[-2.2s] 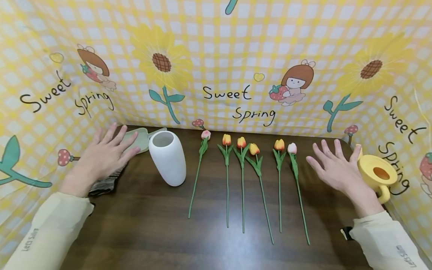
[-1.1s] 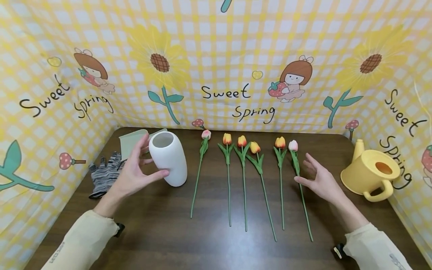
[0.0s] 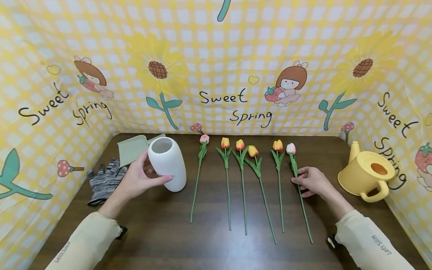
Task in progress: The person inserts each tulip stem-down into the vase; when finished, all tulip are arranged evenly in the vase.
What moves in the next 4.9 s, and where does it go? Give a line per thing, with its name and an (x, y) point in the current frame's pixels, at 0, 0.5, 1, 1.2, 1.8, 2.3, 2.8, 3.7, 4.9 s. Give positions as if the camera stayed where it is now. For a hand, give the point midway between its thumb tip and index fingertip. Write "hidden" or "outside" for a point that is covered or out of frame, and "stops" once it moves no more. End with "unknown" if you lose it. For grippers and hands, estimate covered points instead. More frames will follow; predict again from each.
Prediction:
pink and white tulip: (299, 185) (299, 185) (300, 185) (299, 186) (300, 188) (300, 188) (306, 181) (278, 154) (224, 122)
right hand: (286, 177) (286, 177) (287, 178) (287, 180) (287, 183) (288, 182) (293, 174) (268, 158) (212, 124)

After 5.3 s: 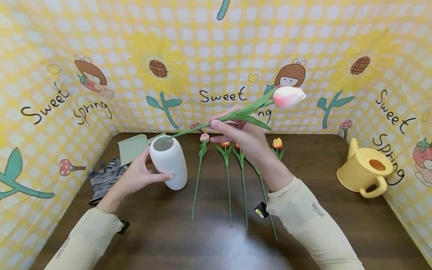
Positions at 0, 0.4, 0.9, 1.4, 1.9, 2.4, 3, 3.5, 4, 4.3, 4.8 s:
pink and white tulip: (223, 119) (208, 113) (176, 110) (163, 106) (151, 107) (153, 112) (151, 116) (152, 119) (152, 121) (150, 133) (150, 134)
right hand: (207, 123) (190, 122) (163, 121) (155, 121) (151, 122) (153, 128) (153, 130) stops

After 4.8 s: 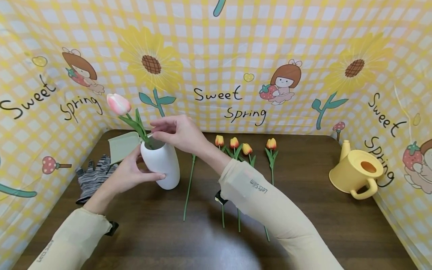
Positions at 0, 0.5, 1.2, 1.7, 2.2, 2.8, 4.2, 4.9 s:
orange and yellow tulip: (272, 175) (272, 175) (272, 175) (272, 175) (274, 180) (274, 181) (278, 183) (279, 183)
right hand: (146, 131) (168, 126) (258, 160) (265, 171) (262, 174) (263, 176) (266, 175) (267, 175)

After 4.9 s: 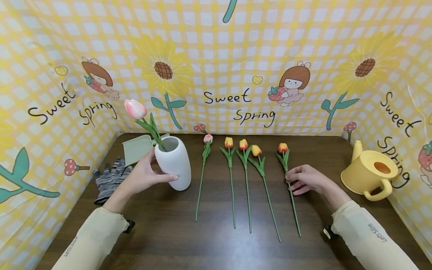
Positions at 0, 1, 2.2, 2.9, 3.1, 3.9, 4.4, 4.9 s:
orange and yellow tulip: (289, 183) (287, 175) (266, 144) (241, 115) (236, 109) (209, 107) (194, 110) (181, 112)
right hand: (277, 176) (277, 169) (259, 143) (234, 115) (228, 110) (199, 112) (184, 117) (171, 121)

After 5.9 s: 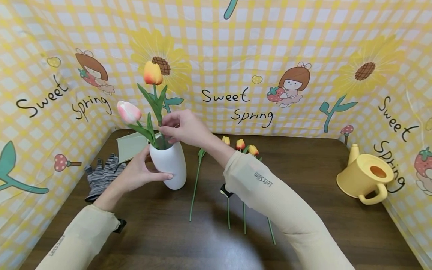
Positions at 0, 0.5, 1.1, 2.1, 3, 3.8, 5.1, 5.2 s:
orange and yellow tulip: (159, 117) (157, 120) (154, 129) stops
orange and yellow tulip with bent head: (255, 154) (255, 154) (255, 154) (255, 154) (255, 154) (265, 188) stops
right hand: (154, 130) (153, 134) (153, 130) (196, 122) (255, 173) (252, 179) stops

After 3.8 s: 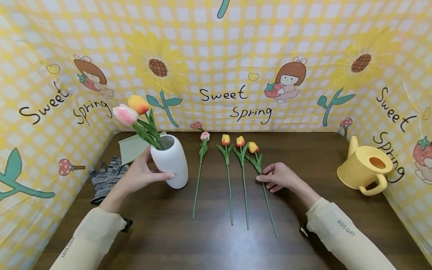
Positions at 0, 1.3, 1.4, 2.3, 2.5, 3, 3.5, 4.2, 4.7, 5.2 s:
orange and yellow tulip with bent head: (263, 184) (264, 184) (266, 183) (284, 176) (283, 173) (273, 155) (263, 147) (253, 132) (248, 125) (240, 115)
right hand: (252, 175) (253, 179) (255, 177) (271, 169) (272, 166) (270, 151) (260, 144) (250, 131) (245, 124) (236, 116)

